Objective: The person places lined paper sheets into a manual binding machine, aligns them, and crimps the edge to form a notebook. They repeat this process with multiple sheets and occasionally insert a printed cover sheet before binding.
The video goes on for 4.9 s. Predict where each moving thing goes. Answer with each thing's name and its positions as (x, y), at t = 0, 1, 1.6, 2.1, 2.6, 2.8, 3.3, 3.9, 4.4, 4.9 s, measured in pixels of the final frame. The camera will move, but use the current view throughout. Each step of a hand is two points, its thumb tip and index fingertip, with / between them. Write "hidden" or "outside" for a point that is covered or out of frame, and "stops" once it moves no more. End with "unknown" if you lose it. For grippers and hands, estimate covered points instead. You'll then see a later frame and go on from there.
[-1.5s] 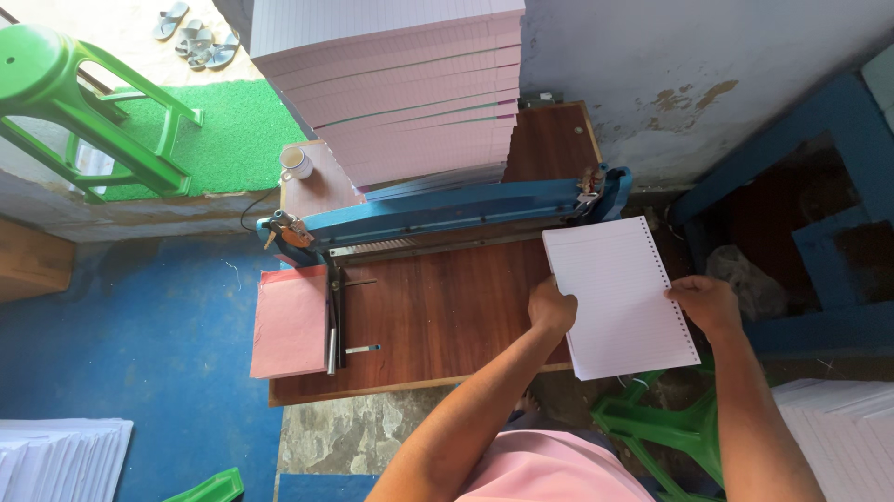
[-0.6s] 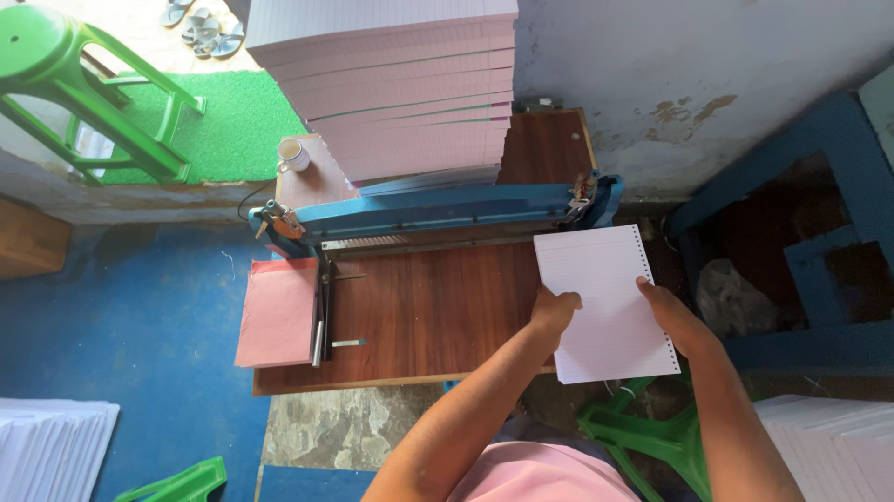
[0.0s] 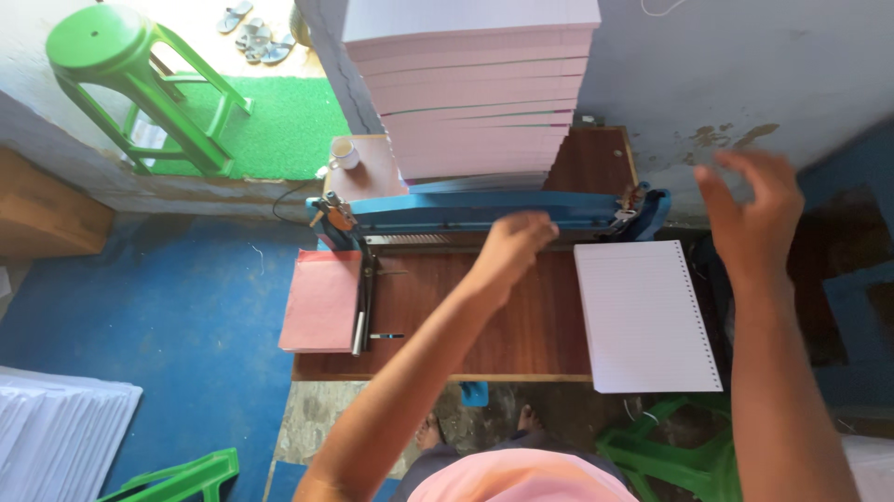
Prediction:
bunch of lined paper sheets: (471, 14) (471, 14) outside outside outside outside (467, 22) (456, 100) (451, 253) (458, 309)
left hand: (548, 231)/(546, 224) (449, 124)/(457, 117) (449, 129)/(461, 121) (458, 6)/(482, 10) outside outside/(461, 9) (420, 57)/(449, 78) (406, 179)/(424, 187) (419, 311)/(436, 315) (439, 346)/(447, 357)
right hand: (699, 178)/(713, 169) (508, 23)/(512, 13) (509, 21)/(517, 10) (519, 2)/outside (516, 4)/outside (530, 3)/outside (577, 48)/(560, 60) (531, 176)/(523, 163) (518, 309)/(508, 297) (516, 343)/(510, 340)

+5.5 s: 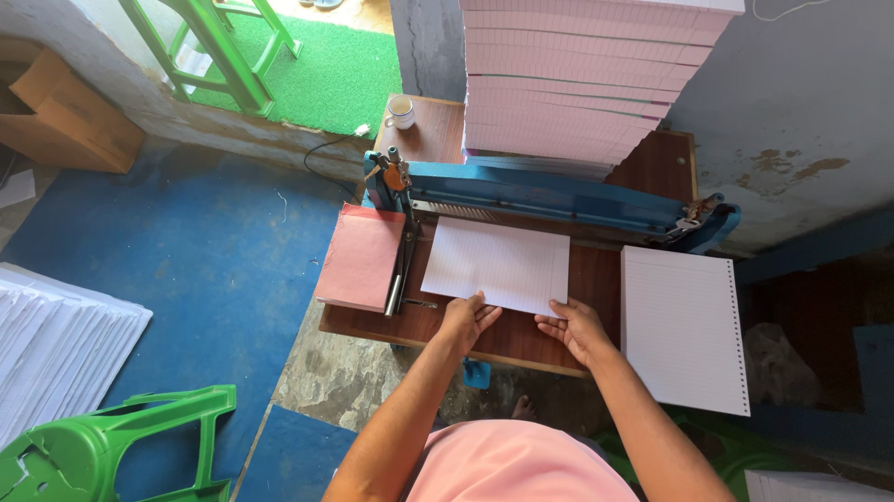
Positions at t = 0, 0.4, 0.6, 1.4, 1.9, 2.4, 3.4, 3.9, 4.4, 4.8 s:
bunch of lined paper sheets: (497, 265) (491, 259) (481, 258) (481, 259) (479, 257) (479, 258) (479, 258) (480, 259) (488, 264) (500, 255)
left hand: (480, 290)/(489, 296) (476, 283)/(484, 288) (468, 280)/(476, 286) (464, 275)/(465, 287) (458, 286)/(460, 295) (454, 289)/(463, 293) (453, 287)/(459, 295) (458, 301)/(463, 298) (478, 310)/(490, 282) (492, 276)/(502, 261)
right hand: (551, 299)/(545, 298) (544, 288)/(537, 288) (535, 286)/(527, 286) (542, 285)/(543, 279) (536, 285)/(543, 279) (533, 285)/(541, 278) (534, 287)/(542, 278) (539, 288)/(544, 281) (548, 300)/(543, 296) (581, 279)/(560, 282)

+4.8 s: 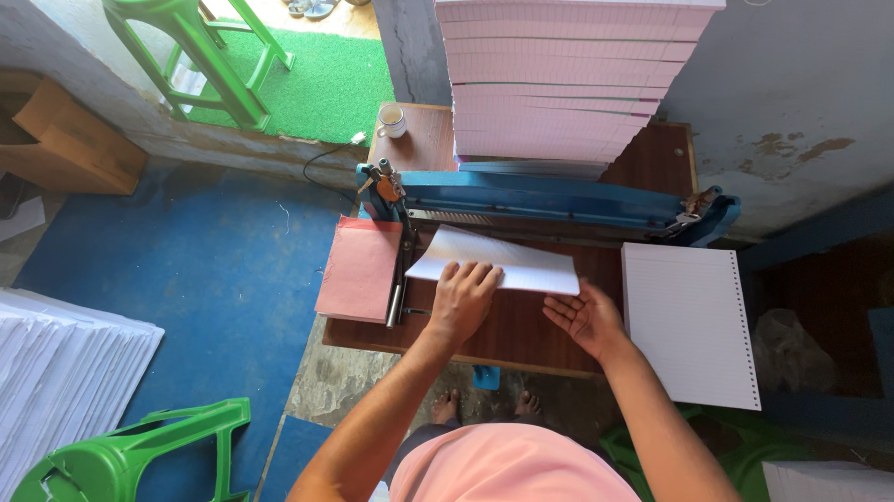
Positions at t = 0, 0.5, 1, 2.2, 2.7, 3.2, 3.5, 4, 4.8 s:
bunch of lined paper sheets: (496, 262) (537, 234) (576, 278) (701, 324) (698, 323) (700, 323) (689, 326) stops
left hand: (489, 285)/(497, 269) (489, 230)/(492, 220) (534, 272)/(535, 267) (648, 311)/(642, 308) (650, 314)/(632, 307) (676, 314)/(663, 315) (648, 286)/(640, 267) (606, 166)/(599, 151) (552, 151)/(545, 136)
right hand: (580, 281)/(559, 285) (569, 255)/(564, 247) (630, 272)/(629, 262) (744, 315)/(754, 305) (741, 307)/(755, 304) (751, 292)/(743, 307) (793, 258)/(813, 255) (749, 62)/(760, 41) (651, 1)/outside

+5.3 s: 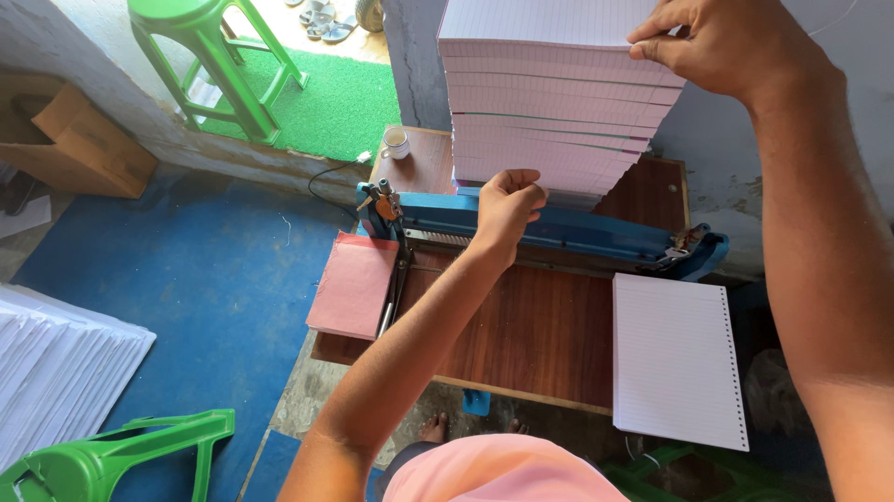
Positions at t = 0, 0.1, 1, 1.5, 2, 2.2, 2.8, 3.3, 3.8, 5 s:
bunch of lined paper sheets: (548, 20) (546, 19) (558, 0) outside outside outside (559, 43) (533, 112) (494, 261) (487, 294)
left hand: (541, 190)/(536, 175) (540, 192)/(535, 177) (604, 128)/(609, 112) (565, 3)/(570, 12) (551, 6)/(562, 15) (542, 20)/(561, 21) (515, 96)/(526, 118) (482, 198)/(490, 215) (462, 315)/(472, 322) (467, 326)/(475, 335)
right hand: (637, 50)/(644, 40) (637, 49)/(644, 40) (648, 24)/(652, 27) (653, 32)/(653, 31) (637, 53)/(651, 38) (680, 39)/(686, 27) (716, 80)/(646, 107) (613, 186)/(606, 174) (554, 313)/(547, 302) (542, 321)/(540, 321)

